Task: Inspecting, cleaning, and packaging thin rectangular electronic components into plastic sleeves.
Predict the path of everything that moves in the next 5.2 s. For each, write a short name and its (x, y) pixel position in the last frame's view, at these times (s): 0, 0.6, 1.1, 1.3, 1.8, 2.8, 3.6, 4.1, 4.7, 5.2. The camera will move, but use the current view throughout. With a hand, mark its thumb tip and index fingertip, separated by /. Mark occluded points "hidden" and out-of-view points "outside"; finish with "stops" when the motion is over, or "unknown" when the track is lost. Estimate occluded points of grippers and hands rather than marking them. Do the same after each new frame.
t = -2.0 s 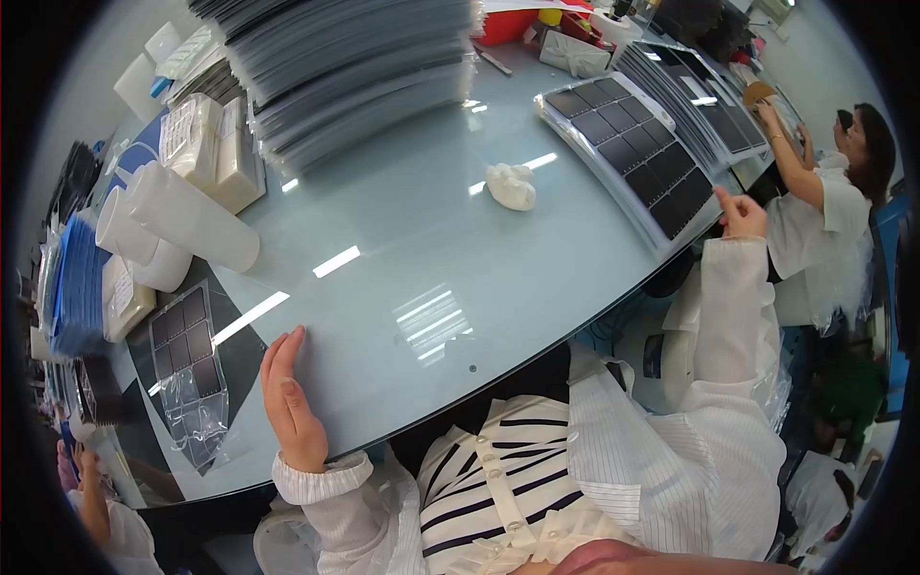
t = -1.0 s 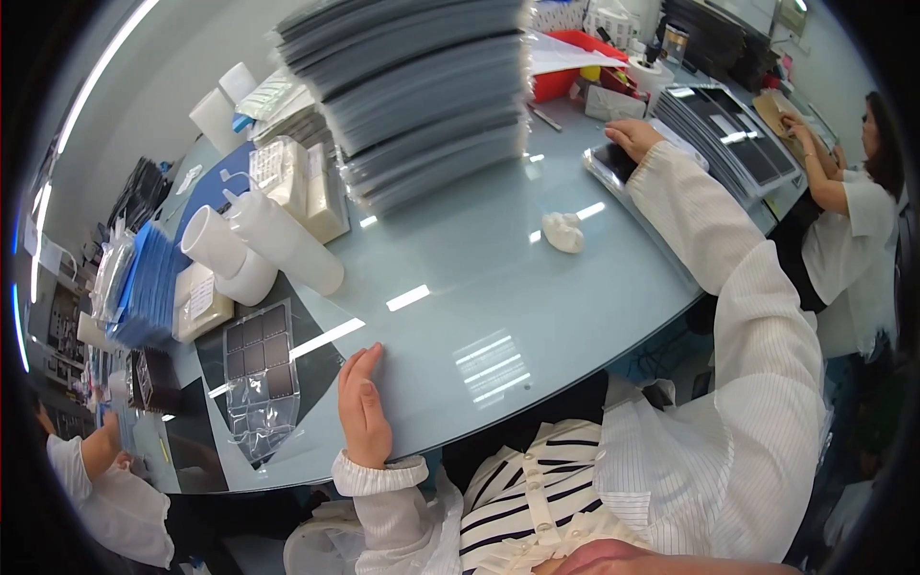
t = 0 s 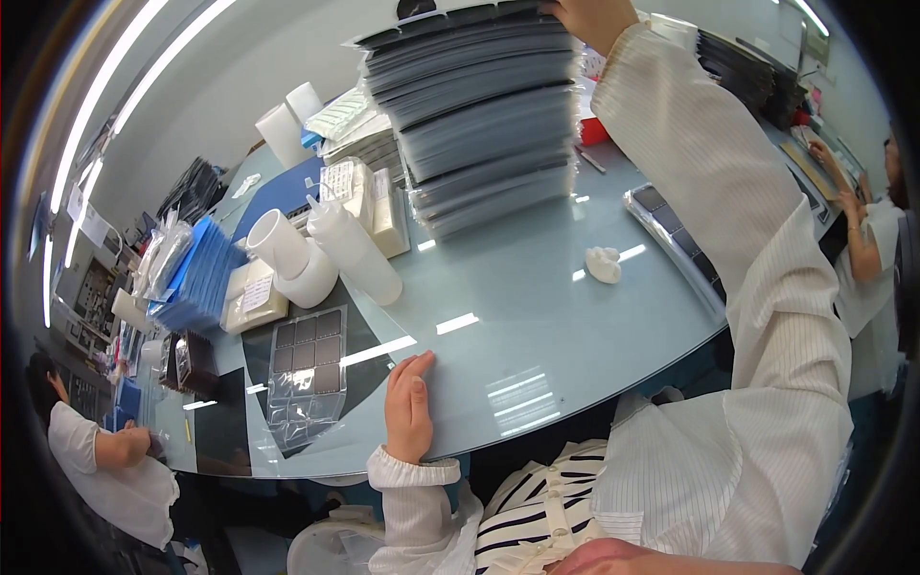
clear film sheet of dark rectangular panels: (453, 19) (461, 19) (442, 31) (455, 84) (509, 364) (515, 410) (540, 389) (554, 389) (538, 370) (531, 359)
small dark rectangular panel: hidden hidden hidden hidden hidden (463, 410) (473, 389) (490, 393) (464, 362) (453, 348)
left hand: (419, 380)/(432, 361) (421, 377)/(434, 359) (421, 379)/(430, 362) (423, 376)/(434, 360) (455, 393)/(461, 368) (429, 437)/(446, 443) (435, 415)/(439, 415) (453, 419)/(451, 408) (424, 387)/(429, 378) (410, 373)/(423, 369)
right hand: (549, 8)/(551, 5) (553, 5)/(551, 0) outside (542, 13)/(564, 4) (561, 260)/(537, 272) (618, 345)/(603, 321) (631, 356)/(637, 357) (641, 345)/(645, 348) (636, 320)/(635, 324) (634, 309)/(627, 303)

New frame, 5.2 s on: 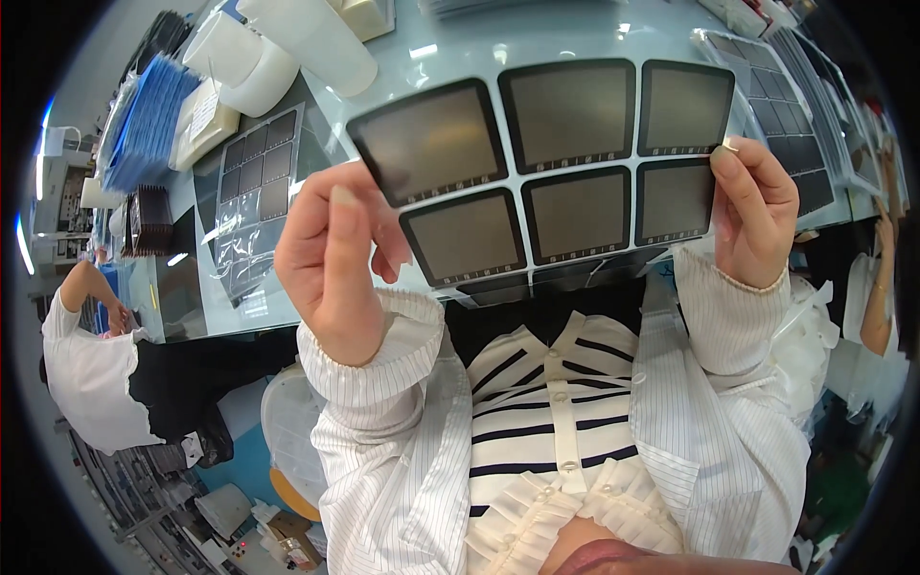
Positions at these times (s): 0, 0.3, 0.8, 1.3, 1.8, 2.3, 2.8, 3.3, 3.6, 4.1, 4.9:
clear film sheet of dark rectangular panels: (563, 180) (541, 226) (496, 272) (509, 263) (508, 253) (562, 195) (530, 251) (507, 259) (490, 266) (473, 267) (483, 182)
small dark rectangular panel: (428, 141) (426, 217) (348, 300) (383, 250) (347, 249) (355, 247) (355, 303) (338, 308) (325, 312) (312, 313) (319, 300)
left hand: (347, 183)/(374, 177) (356, 202)/(396, 191) (357, 288)/(365, 308) (307, 290)/(411, 203) (322, 253)/(352, 172) (340, 214)/(371, 185) (404, 287)/(384, 257) (376, 297)/(352, 262) (360, 300)/(339, 267) (337, 300)/(324, 266) (348, 287)/(312, 229)
right hand: (722, 161)/(712, 147) (694, 192)/(687, 193) (641, 238)/(633, 236) (646, 241)/(641, 237) (659, 235)/(654, 236) (718, 163)/(708, 149) (676, 225)/(671, 231) (655, 248)/(654, 248) (637, 263)/(639, 257) (619, 280)/(617, 260) (657, 140)/(647, 127)

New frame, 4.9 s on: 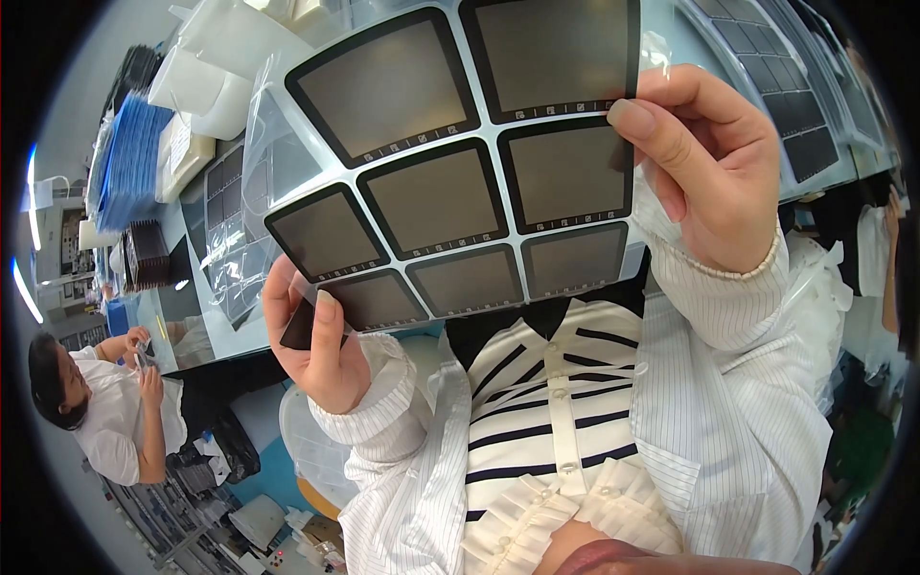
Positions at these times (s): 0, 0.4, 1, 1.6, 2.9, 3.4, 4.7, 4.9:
clear film sheet of dark rectangular panels: (438, 187) (483, 196) (560, 178) (567, 203) (430, 159) (483, 142) (557, 107) (511, 106)
small dark rectangular panel: (300, 323) (322, 327) (370, 328) (381, 335) (299, 344) (322, 341) (344, 345) (320, 349)
left hand: (326, 307)/(285, 253) (358, 300)/(296, 235) (417, 311)/(353, 217) (420, 305)/(383, 228) (292, 330)/(279, 257) (349, 318)/(313, 253) (385, 312)/(355, 248) (353, 321)/(322, 259)
right hand: (631, 112)/(617, 98) (666, 121)/(651, 101) (725, 109)/(710, 82) (752, 87)/(738, 50) outside outside unknown

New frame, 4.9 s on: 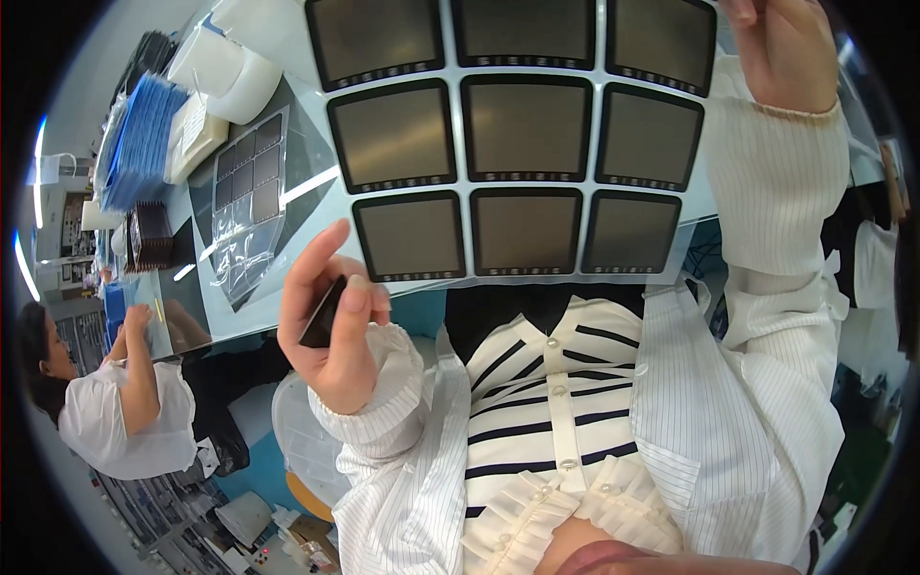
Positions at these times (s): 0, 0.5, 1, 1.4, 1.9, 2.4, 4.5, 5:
clear film sheet of dark rectangular panels: (520, 93) (454, 105) (465, 129) (441, 132) (416, 147) (450, 85) hidden (531, 114)
small dark rectangular panel: (325, 313) (299, 324) (360, 342) (422, 318) (426, 351) (416, 282) (344, 280) (363, 299)
left hand: (359, 287)/(334, 225) (318, 302)/(288, 236) (355, 367)/(354, 273) (474, 305)/(466, 286) (483, 349)/(488, 318) (436, 241)/(455, 263) (308, 244)/(342, 245) (370, 289)/(414, 237)

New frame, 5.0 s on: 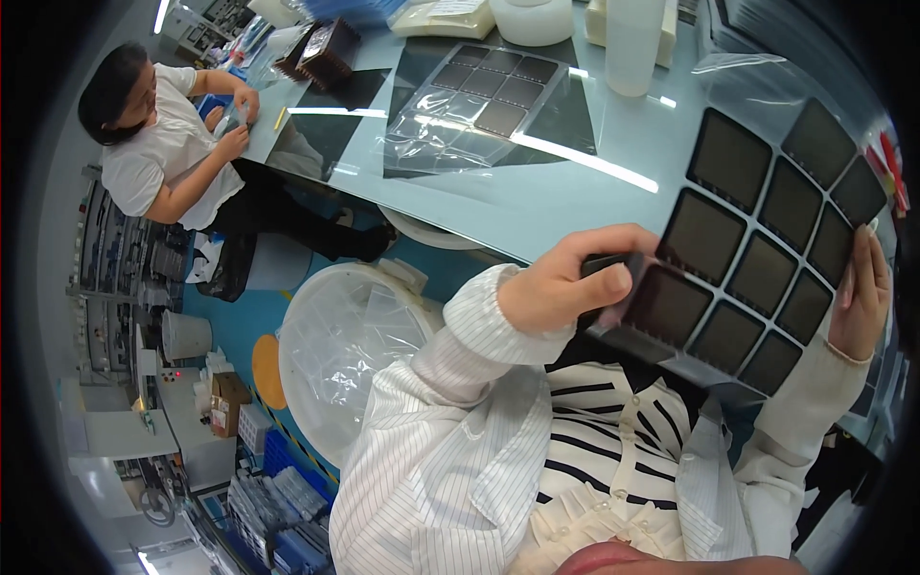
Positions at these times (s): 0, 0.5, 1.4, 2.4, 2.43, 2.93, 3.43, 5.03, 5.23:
clear film sheet of dark rectangular panels: (769, 252) (714, 291) (706, 287) (717, 284) (717, 284) (726, 232) stops
small dark rectangular panel: (604, 276) (566, 295) (561, 288) (579, 299) (576, 299) (603, 270) (608, 287) hidden hidden
left hand: (641, 279)/(667, 265) (610, 295)/(617, 228) (601, 282)/(609, 227) (617, 293)/(621, 222) (615, 293)/(619, 222) (620, 275)/(637, 231) (627, 282)/(644, 250) (653, 281)/(655, 246) (660, 279)/(661, 244)
right hand: (865, 249)/(862, 220) (804, 231)/(788, 229) (786, 232)/(772, 231) (793, 232)/(780, 228) (792, 230)/(779, 227) (767, 199)/(786, 188) (870, 218)/(881, 203) unknown

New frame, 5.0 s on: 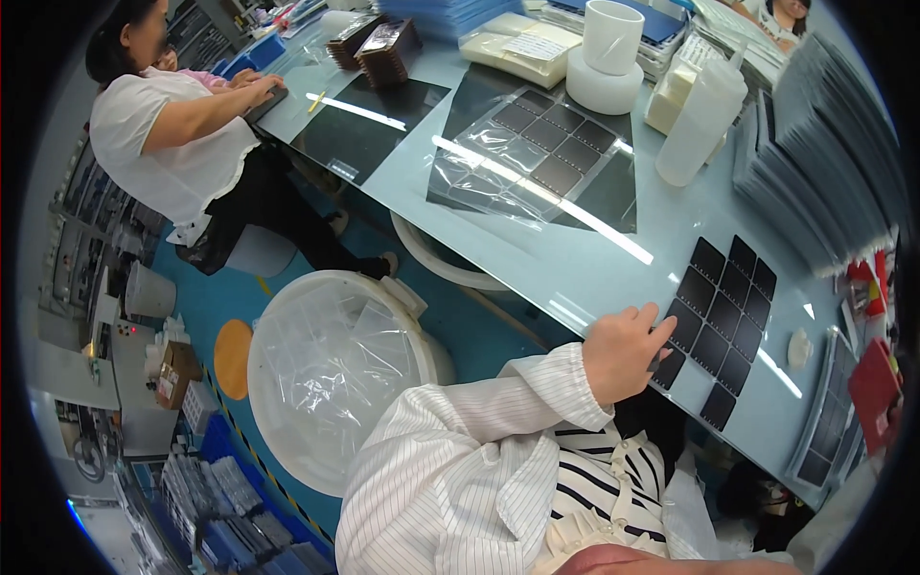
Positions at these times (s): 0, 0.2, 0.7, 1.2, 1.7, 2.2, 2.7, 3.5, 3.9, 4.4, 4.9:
clear film sheet of dark rectangular panels: (723, 316) (723, 316) (723, 316) (723, 316) (723, 316) (723, 316) (729, 330) (729, 330) (736, 334) (737, 332) (737, 326)
small dark rectangular panel: hidden hidden hidden hidden (636, 351) (623, 352) (622, 331) (622, 340) (629, 366) (666, 381) (671, 363)
red tape dispenser: hidden (812, 302) (395, 130) (368, 124) stops
left hand: (661, 353)/(669, 323) (666, 353)/(673, 322) (676, 376)/(681, 343) (674, 370)/(689, 336) (648, 342)/(663, 321) (639, 351)/(657, 326) (642, 347)/(644, 332) (642, 354)/(649, 334) (645, 388)/(641, 373) (675, 381)/(695, 370) (681, 379)/(709, 359)

